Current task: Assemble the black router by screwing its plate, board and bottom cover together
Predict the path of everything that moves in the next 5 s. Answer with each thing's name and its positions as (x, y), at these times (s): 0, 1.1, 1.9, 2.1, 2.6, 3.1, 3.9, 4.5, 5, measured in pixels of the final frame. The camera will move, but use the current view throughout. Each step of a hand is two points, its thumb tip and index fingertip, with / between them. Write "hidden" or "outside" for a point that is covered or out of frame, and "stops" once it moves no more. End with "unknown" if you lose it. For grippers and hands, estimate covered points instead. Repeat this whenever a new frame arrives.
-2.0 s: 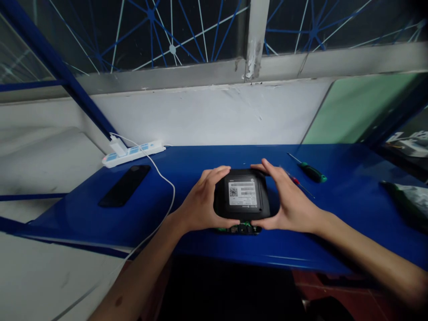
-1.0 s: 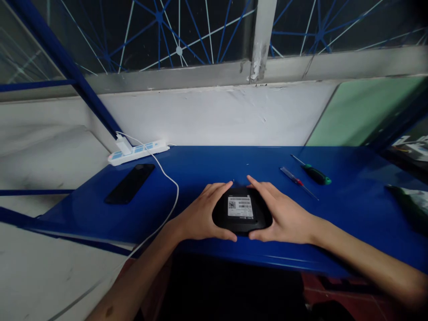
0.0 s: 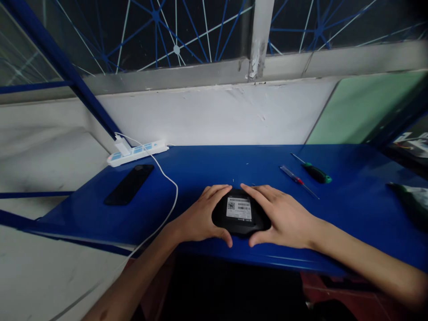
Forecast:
red and clear handled screwdriver: (298, 180) hidden (277, 162) (273, 163) (268, 164) (272, 169) (270, 178) (272, 174) (270, 178)
tiny silver screw: (247, 163) (247, 163) (247, 163) (247, 163) (246, 165) (251, 182) hidden hidden hidden
left hand: (237, 247)/(236, 188) (238, 233)/(236, 193) (239, 242)/(234, 194) (239, 243)/(235, 195) (242, 245)/(233, 193) (241, 246)/(231, 191) (240, 244)/(231, 190) stops
right hand: (250, 249)/(241, 185) (280, 168)/(282, 159) (283, 158)/(289, 154) (277, 162)/(285, 160) (276, 163)/(282, 161) (288, 157)/(289, 154) (281, 163)/(280, 160) (286, 159)/(286, 156) (282, 163)/(280, 160)

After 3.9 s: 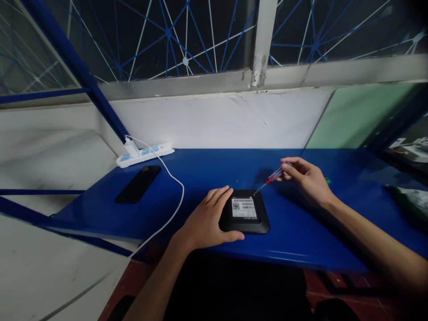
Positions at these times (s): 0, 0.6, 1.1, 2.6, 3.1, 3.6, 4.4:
red and clear handled screwdriver: (272, 178) (273, 175) (272, 179) (275, 174) (272, 192) (271, 195) (263, 174)
right hand: (282, 165)/(281, 162) (287, 161)/(287, 158) (283, 165)/(282, 162) (289, 161)/(289, 158) (278, 169)/(276, 172) (275, 172)/(275, 176) (276, 171)/(280, 167)

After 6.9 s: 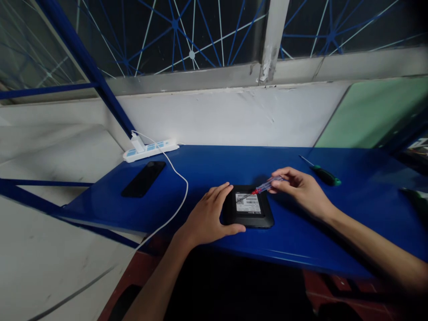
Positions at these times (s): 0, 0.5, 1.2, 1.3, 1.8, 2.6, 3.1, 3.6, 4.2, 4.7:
red and clear handled screwdriver: (258, 190) (277, 177) (277, 177) (277, 176) (271, 174) stops
right hand: (273, 182)/(273, 177) (290, 164)/(294, 157) (296, 165)/(293, 155) (295, 165)/(294, 154) (281, 158)/(277, 149) (283, 164)/(282, 147) (284, 162)/(280, 148) (284, 162)/(284, 146) (284, 162)/(283, 148) (285, 163)/(281, 150)

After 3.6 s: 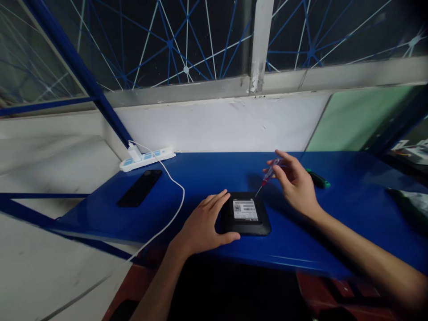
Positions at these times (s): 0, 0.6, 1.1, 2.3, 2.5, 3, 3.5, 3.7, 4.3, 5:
red and clear handled screwdriver: (266, 177) (267, 179) (266, 179) (267, 179) (267, 178) (268, 190) stops
left hand: (237, 237)/(231, 194) (238, 237)/(232, 194) (238, 237)/(231, 195) (239, 237)/(233, 196) (240, 238)/(235, 200) (238, 227)/(230, 194) stops
right hand: (275, 168)/(274, 152) (274, 167)/(273, 154) (275, 168)/(271, 156) (273, 169)/(272, 156) (272, 169)/(274, 154) (270, 173)/(271, 160) (273, 173)/(267, 165) stops

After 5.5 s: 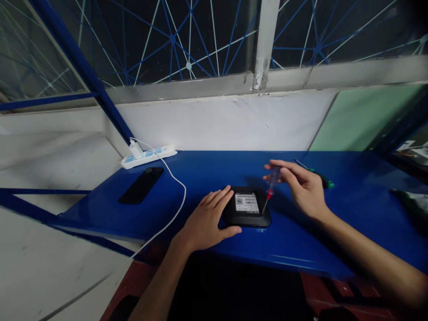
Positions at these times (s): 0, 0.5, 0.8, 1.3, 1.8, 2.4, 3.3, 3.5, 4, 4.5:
red and clear handled screwdriver: (270, 190) (270, 192) (270, 191) (270, 191) (270, 192) (256, 186) (246, 190) stops
right hand: (280, 169)/(270, 162) (279, 170)/(271, 167) (282, 168)/(270, 163) (281, 170)/(271, 164) (276, 174)/(271, 166) (262, 173)/(262, 155) (253, 182)/(252, 164) (258, 179)/(252, 163) (260, 178)/(253, 165) (257, 181)/(252, 168)

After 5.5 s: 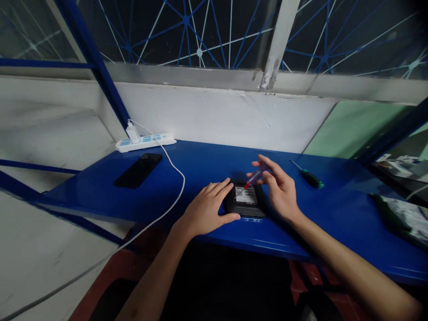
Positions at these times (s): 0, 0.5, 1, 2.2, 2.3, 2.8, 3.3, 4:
red and clear handled screwdriver: (249, 183) (250, 182) (250, 181) (250, 182) (250, 181) (275, 165) (270, 170) (270, 171)
right hand: (264, 172)/(258, 157) (261, 171)/(257, 160) (265, 170)/(259, 156) (254, 176)/(256, 160) (254, 175)/(257, 159) (278, 155)/(286, 144) (272, 163)/(280, 148) (278, 159)/(282, 153)

